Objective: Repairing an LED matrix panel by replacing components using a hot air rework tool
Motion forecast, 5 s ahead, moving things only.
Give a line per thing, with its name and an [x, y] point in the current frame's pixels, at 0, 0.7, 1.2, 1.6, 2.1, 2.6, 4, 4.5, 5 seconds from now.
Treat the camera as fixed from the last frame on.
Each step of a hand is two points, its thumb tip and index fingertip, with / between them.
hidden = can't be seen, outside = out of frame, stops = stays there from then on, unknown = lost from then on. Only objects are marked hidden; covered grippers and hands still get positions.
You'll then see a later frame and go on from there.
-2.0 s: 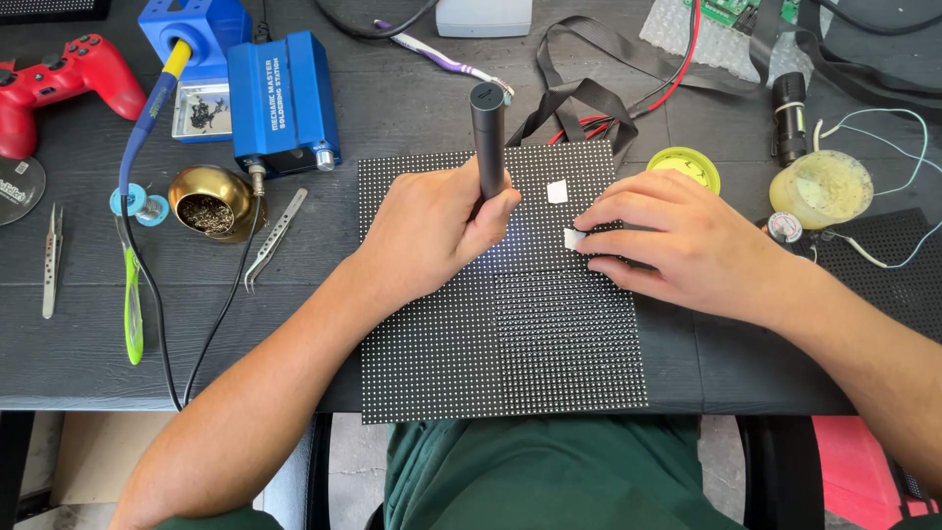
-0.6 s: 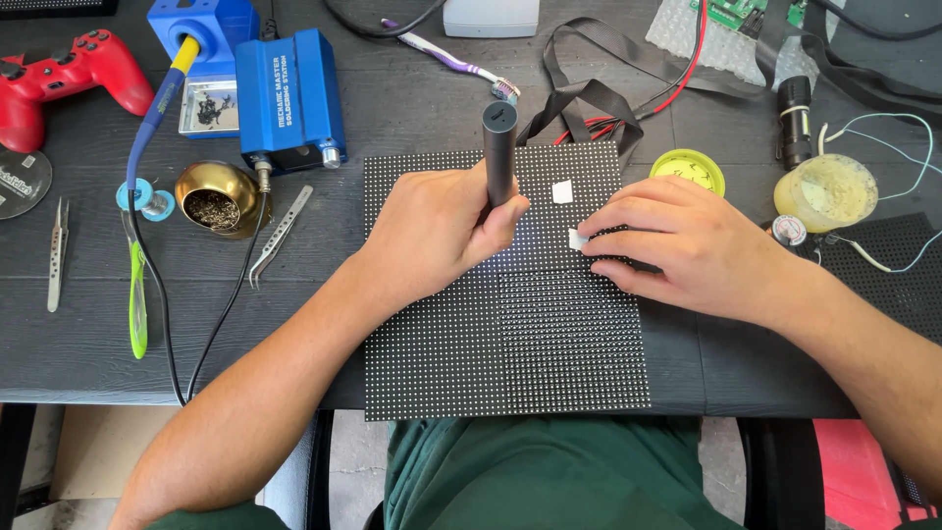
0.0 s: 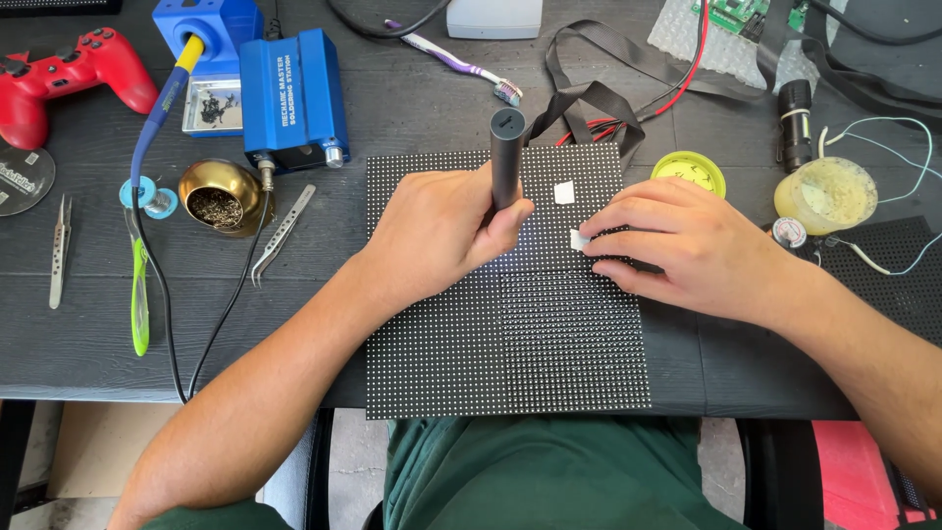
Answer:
black pen-style electric screwdriver: [505, 180] [480, 159] [446, 156] [453, 139] [533, 123] [539, 141] [543, 160] stops
left hand: [523, 205]/[503, 208] [504, 191]/[493, 195] [488, 180]/[475, 197] [498, 169]/[495, 189] [559, 163]/[540, 172] [556, 177]/[535, 181] [560, 194]/[548, 202] stops
right hand: [593, 267]/[586, 251] [561, 263]/[557, 242] [487, 230]/[508, 227] [663, 166]/[688, 180] [667, 204]/[676, 200] [616, 252]/[628, 234] [614, 244]/[598, 237] [613, 234]/[612, 229] [605, 232]/[618, 224]

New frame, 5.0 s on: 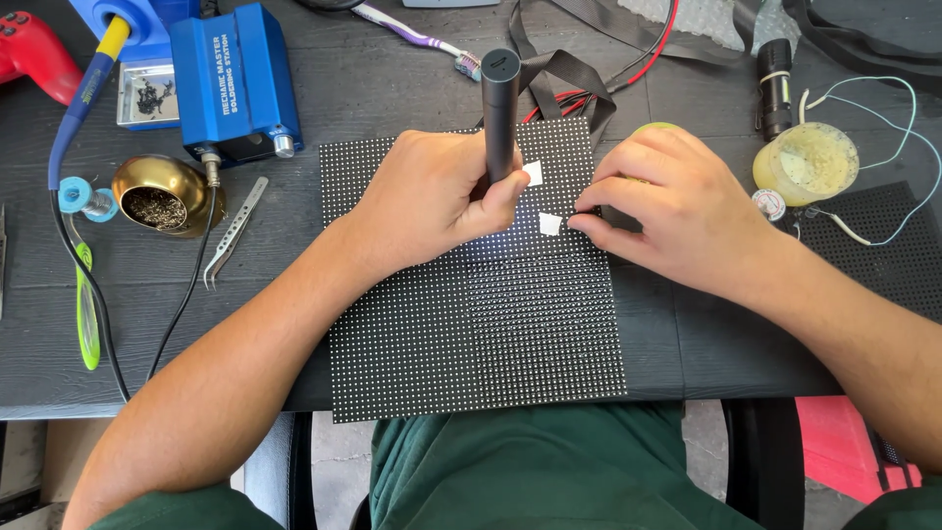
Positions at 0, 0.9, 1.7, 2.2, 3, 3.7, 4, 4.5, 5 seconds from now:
black pen-style electric screwdriver: [500, 141] [503, 149] [493, 131] [475, 129] [547, 116] [554, 118] [555, 130] [558, 139] [554, 130]
left hand: [517, 178]/[503, 190] [520, 181]/[502, 193] [517, 173]/[501, 184] [502, 169]/[493, 174] [566, 159]/[527, 169] [568, 157]/[548, 164] [570, 167]/[533, 169] stops
right hand: [572, 215]/[585, 206] [656, 140]/[670, 147] [554, 226]/[556, 206] [490, 219]/[499, 199] [636, 188]/[647, 173] [593, 243]/[591, 200] [594, 241]/[591, 202] [589, 235]/[591, 205] [557, 227]/[564, 218]

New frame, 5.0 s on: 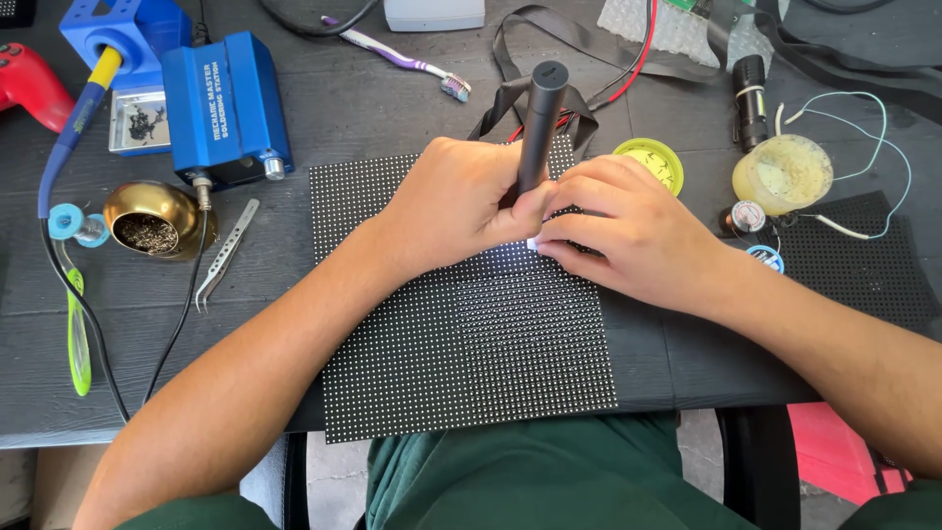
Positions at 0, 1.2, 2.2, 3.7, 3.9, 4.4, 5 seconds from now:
black pen-style electric screwdriver: [534, 150] [533, 151] [532, 164] [534, 147] [536, 149] [611, 155] [581, 152]
small white tape piece: [536, 243] [542, 241] [556, 298] stops
left hand: [550, 189]/[516, 193] [546, 191]/[519, 193] [545, 195]/[512, 196] [564, 183]/[550, 202] [567, 184]/[555, 200] [606, 201]/[597, 186] [593, 196]/[562, 193]
right hand: [540, 244]/[547, 234] [544, 248]/[547, 244] [541, 243]/[553, 227] [617, 227]/[628, 196] [604, 267]/[599, 209] [601, 277]/[592, 211] [605, 272]/[595, 218]

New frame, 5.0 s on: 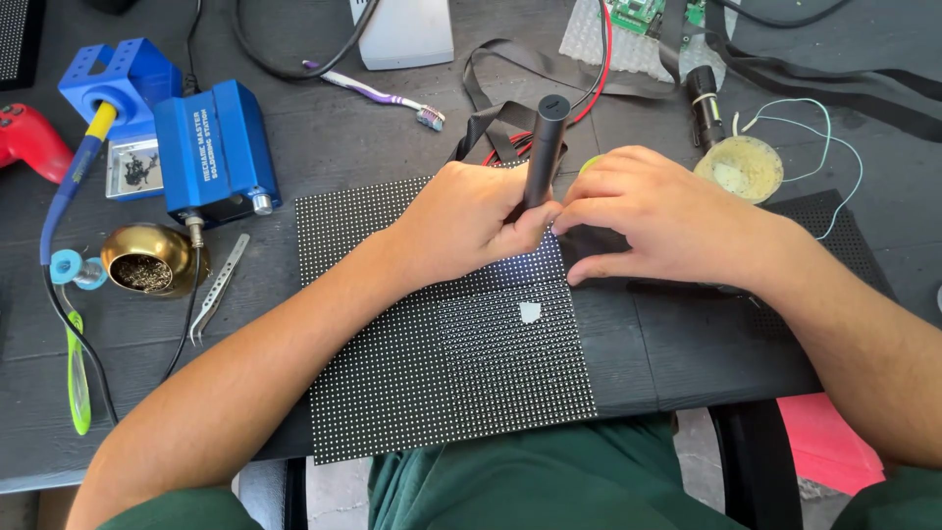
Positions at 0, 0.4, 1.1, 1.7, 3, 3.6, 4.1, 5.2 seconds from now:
black pen-style electric screwdriver: [539, 172] [539, 169] [540, 170] [539, 173] [513, 169] [522, 173] [529, 175] [598, 180]
left hand: [553, 212]/[525, 211] [550, 210]/[527, 212] [552, 210]/[523, 210] [549, 213]/[526, 210] [538, 196]/[519, 214] [549, 209]/[533, 216] [559, 208]/[555, 214] [607, 211]/[571, 210]
right hand: [574, 282]/[561, 232] [568, 271]/[570, 238] [565, 270]/[570, 244] [548, 250]/[557, 232] [520, 240]/[536, 236] [594, 190]/[615, 185] [572, 255]/[564, 221] [569, 249]/[576, 228]

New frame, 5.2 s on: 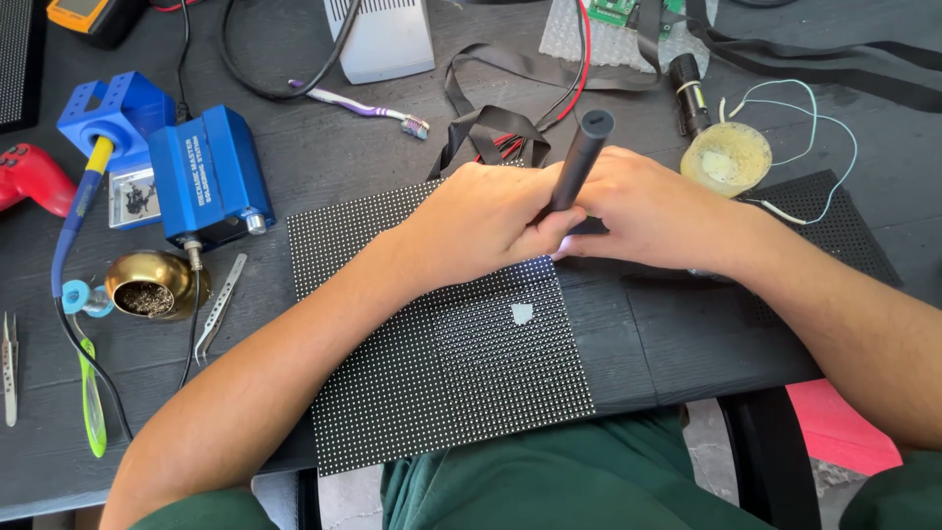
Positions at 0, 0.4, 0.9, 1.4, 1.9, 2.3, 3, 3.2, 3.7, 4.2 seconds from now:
black pen-style electric screwdriver: [570, 180] [560, 168] [558, 171] [556, 170] [556, 172] [556, 172] [552, 171] [551, 165] [500, 138] [502, 130]
left hand: [581, 210]/[546, 210] [575, 206]/[540, 209] [571, 204]/[536, 209] [568, 202]/[532, 210] [569, 204]/[531, 213] [567, 205]/[534, 212] [566, 203]/[533, 210] [565, 200]/[534, 208] [531, 164]/[535, 183] [531, 161]/[525, 169]
right hand: [552, 248]/[557, 227] [554, 251]/[561, 230] [549, 247]/[552, 231] [550, 245]/[551, 229] [547, 246]/[551, 229] [547, 244]/[548, 228] [545, 238]/[567, 237] [545, 239]/[566, 235] [550, 224]/[571, 221] [594, 178]/[621, 174]

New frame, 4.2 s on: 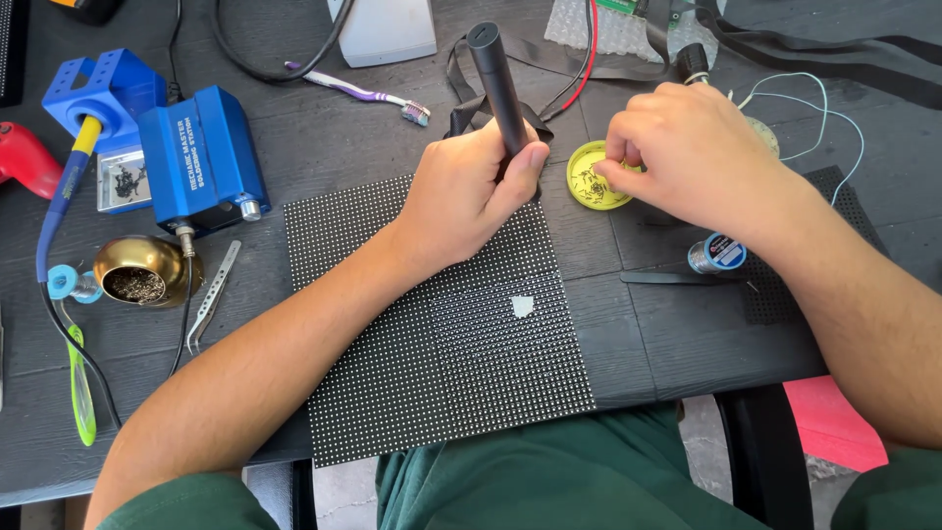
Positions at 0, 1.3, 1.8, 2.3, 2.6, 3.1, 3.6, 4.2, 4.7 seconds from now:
black pen-style electric screwdriver: [508, 118] [552, 121] [553, 131] [551, 133] [551, 134] [550, 134] [545, 139] [525, 121] [504, 121]
left hand: [537, 150]/[531, 158] [567, 158]/[543, 173] [567, 162]/[544, 171] [568, 164]/[542, 172] [568, 165]/[542, 172] [567, 167]/[542, 172] [566, 168]/[545, 170] [549, 153]/[537, 164] [530, 140]/[511, 165]
right hand: [599, 170]/[626, 166] [552, 212]/[576, 211] [551, 210]/[555, 203] [552, 211]/[556, 206] [553, 209]/[556, 203] [554, 207]/[558, 202] [553, 208]/[561, 204] [543, 210]/[560, 208] [555, 179]/[565, 177]

